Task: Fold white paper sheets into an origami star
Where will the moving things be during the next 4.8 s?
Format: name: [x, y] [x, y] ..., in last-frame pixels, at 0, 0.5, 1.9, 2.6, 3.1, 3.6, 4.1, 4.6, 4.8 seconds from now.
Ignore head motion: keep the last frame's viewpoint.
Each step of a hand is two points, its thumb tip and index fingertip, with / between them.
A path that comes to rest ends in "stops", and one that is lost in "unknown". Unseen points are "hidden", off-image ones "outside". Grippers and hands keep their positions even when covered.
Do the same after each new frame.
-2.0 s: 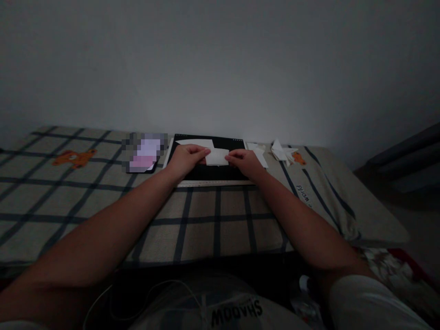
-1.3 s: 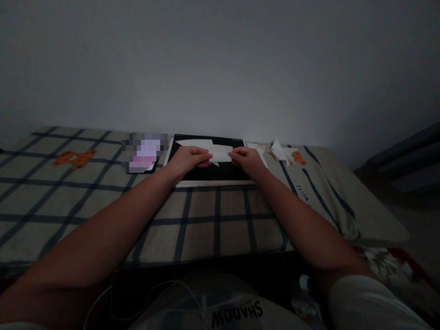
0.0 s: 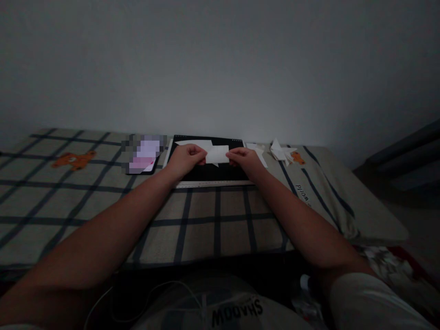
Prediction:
left hand: [207, 154]/[206, 157] [208, 153]/[206, 156] [220, 161]/[210, 161] [219, 159]/[214, 159] [219, 160]/[212, 161] [217, 157]/[213, 158] [217, 154]/[214, 155] [219, 161]/[214, 163] [220, 162]/[216, 163]
right hand: [226, 154]/[227, 155] [227, 154]/[227, 156] [219, 160]/[218, 164] [223, 157]/[223, 160] [223, 158]/[223, 160] [222, 159]/[223, 161] [221, 160]/[222, 162] [223, 157]/[224, 160] [224, 156]/[225, 159]

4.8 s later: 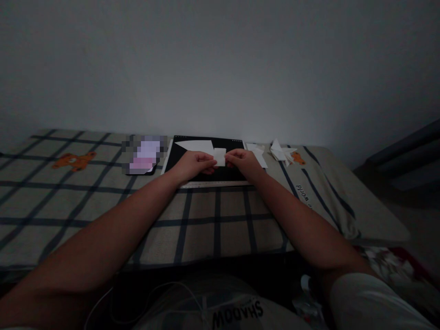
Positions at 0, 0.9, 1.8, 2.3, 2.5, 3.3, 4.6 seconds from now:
left hand: [220, 163]/[216, 164] [218, 158]/[216, 158] [219, 159]/[219, 161] [219, 158]/[215, 156] [219, 159]/[216, 156] [217, 156]/[215, 160] [213, 156]/[214, 159]

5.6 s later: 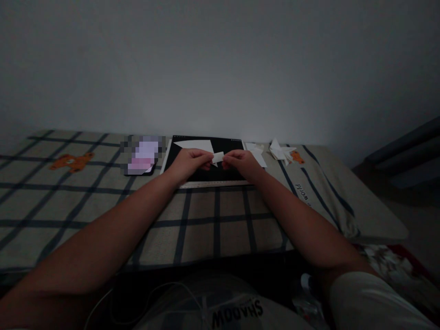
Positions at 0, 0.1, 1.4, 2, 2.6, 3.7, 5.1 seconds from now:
small folded white paper: [218, 158] [219, 157] [217, 160] [216, 167] [219, 165] [218, 162] [260, 151]
left hand: [215, 156]/[213, 159] [215, 155]/[215, 157] [216, 159]/[213, 162] [218, 166]/[214, 167] [219, 165]/[215, 167] [214, 157]/[211, 162] [207, 162]/[209, 159]
right hand: [222, 158]/[223, 161] [223, 158]/[223, 161] [221, 159]/[222, 162] [219, 166]/[219, 168] [220, 160]/[220, 161] [222, 159]/[221, 160] [265, 150]/[262, 150]

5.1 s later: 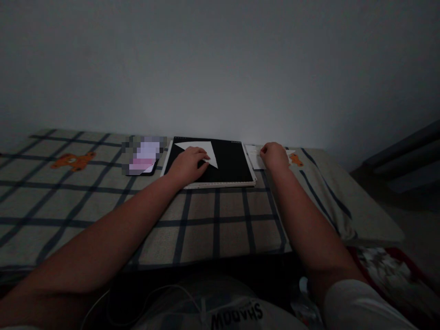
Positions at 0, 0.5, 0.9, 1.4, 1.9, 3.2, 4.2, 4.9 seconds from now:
white paper sheet with diagonal crease: [203, 148] [202, 149] [212, 155] [214, 159] [214, 159] [218, 154] [217, 160] [211, 160]
left hand: [208, 164]/[210, 161] [208, 166]/[210, 162] [213, 171]/[217, 169] [209, 167]/[210, 163] [210, 165]/[211, 163] [218, 162]/[214, 148] [216, 163]/[212, 148] [197, 159]/[191, 138]
right hand: [264, 152]/[262, 153] [256, 151]/[256, 149] [222, 171]/[218, 165] [219, 185]/[215, 171] [223, 176]/[218, 174] [226, 156]/[228, 160] [225, 157]/[229, 163] [229, 168]/[235, 170]

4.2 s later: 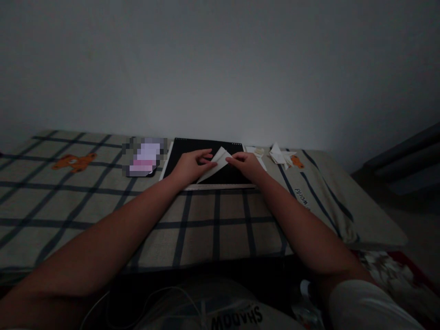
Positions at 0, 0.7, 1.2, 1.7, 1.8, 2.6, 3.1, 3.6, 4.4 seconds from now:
left hand: [217, 165]/[212, 150] [198, 161]/[192, 139] [210, 169]/[216, 167] [212, 181]/[216, 165] [212, 180]/[215, 165] [208, 170]/[210, 172] [208, 172]/[210, 170] [206, 163]/[206, 155] [218, 169]/[214, 162]
right hand: [226, 159]/[230, 165] [230, 169]/[235, 172] [225, 174]/[219, 162] [222, 176]/[218, 168] [222, 174]/[218, 170] [226, 175]/[220, 169] [222, 177]/[215, 170] [224, 166]/[221, 167] [224, 167]/[219, 159]

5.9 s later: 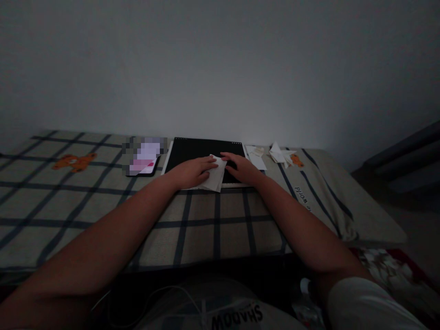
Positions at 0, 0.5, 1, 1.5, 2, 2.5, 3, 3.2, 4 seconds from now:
left hand: [208, 174]/[218, 166] [213, 176]/[217, 167] [220, 182]/[221, 168] [221, 186]/[225, 168] [220, 182]/[229, 168] [217, 158]/[214, 159] [215, 155]/[211, 159] stops
right hand: [227, 168]/[220, 154] [227, 169]/[222, 150] [226, 170]/[220, 153] [225, 168]/[220, 154] [227, 159]/[226, 157] stops

